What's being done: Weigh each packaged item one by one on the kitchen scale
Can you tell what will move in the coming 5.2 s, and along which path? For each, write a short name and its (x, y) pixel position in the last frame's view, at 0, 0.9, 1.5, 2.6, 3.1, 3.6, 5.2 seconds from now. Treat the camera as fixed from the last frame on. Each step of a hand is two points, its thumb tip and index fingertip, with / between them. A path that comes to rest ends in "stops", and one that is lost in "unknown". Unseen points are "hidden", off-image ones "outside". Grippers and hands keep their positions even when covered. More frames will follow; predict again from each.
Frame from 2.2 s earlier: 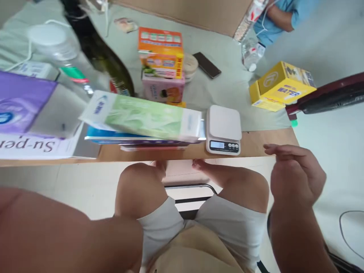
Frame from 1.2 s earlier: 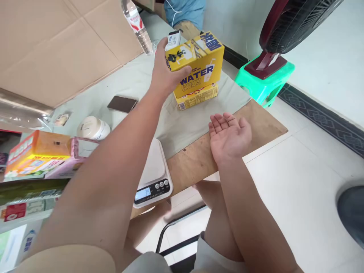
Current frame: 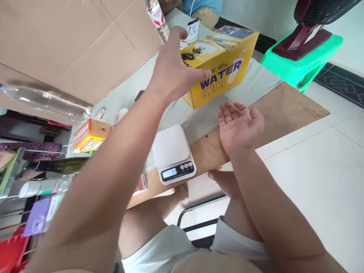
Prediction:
yellow WATER box: (219, 67) (166, 146) (167, 142) (160, 136) (160, 136) (161, 145) (135, 135)
left hand: (203, 85)/(190, 45) (162, 179)/(127, 155) (156, 173)/(159, 158) unknown
right hand: (257, 106)/(239, 105) (197, 146)/(194, 139) (186, 153)/(192, 138) (183, 164)/(186, 150) (185, 162)/(189, 140) (173, 140)/(174, 126) (149, 100)/(154, 108)

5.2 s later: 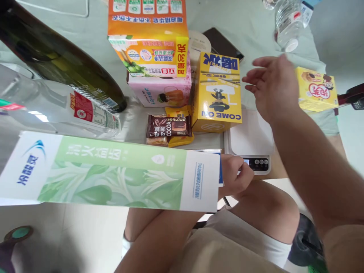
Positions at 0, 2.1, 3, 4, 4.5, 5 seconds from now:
yellow cream puff box: (316, 89) (322, 123) (274, 124) (274, 124) (275, 123) (308, 122)
left hand: (242, 166)/(231, 175) (341, 126)/(321, 124) (262, 201)/(257, 159) (245, 172)/(234, 151) unknown
right hand: (270, 57)/(251, 72) outside/(350, 140) (328, 141)/(323, 139) (300, 136)/(301, 133) (297, 133)/(289, 128) (320, 136)/(330, 126)

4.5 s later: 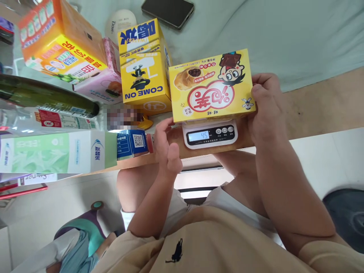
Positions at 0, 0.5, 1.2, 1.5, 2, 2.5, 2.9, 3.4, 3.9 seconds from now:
yellow cream puff box: (212, 86) (240, 71) (141, 55) (137, 58) stops
green toothpaste box: (54, 152) (54, 152) (54, 152) (54, 152) (54, 152) (90, 139) (78, 136) hidden (273, 74)
right hand: (248, 89)/(248, 84) (278, 83)/(296, 61) (191, 37)/(196, 50) unknown

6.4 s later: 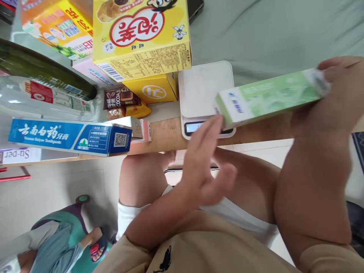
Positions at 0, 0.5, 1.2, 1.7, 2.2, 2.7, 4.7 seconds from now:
green toothpaste box: (272, 97) (288, 107) (288, 112) stops
blue toothpaste box: (69, 136) (69, 136) (69, 136) (69, 136) (69, 136) (84, 139) (103, 126)
silver R&O toothpaste box: (135, 129) (135, 129) hidden hidden hidden (85, 157) (131, 150)
left hand: (231, 169)/(226, 115) (284, 179)/(249, 129) (216, 183)/(216, 184) (175, 174)/(178, 175) (101, 204)/(123, 199) (78, 195)/(113, 187) (111, 196)/(66, 174)

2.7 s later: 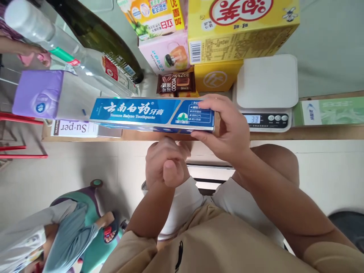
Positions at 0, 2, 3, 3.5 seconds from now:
blue toothpaste box: (152, 113) (161, 104) stops
silver R&O toothpaste box: (156, 130) (220, 123) (312, 78) (303, 68)
left hand: (167, 161)/(182, 161) (210, 162)/(166, 138) (271, 144)/(283, 115) (262, 148)/(268, 131)
right hand: (190, 133)/(196, 109) (271, 138)/(273, 93) (343, 117)/(338, 101) outside

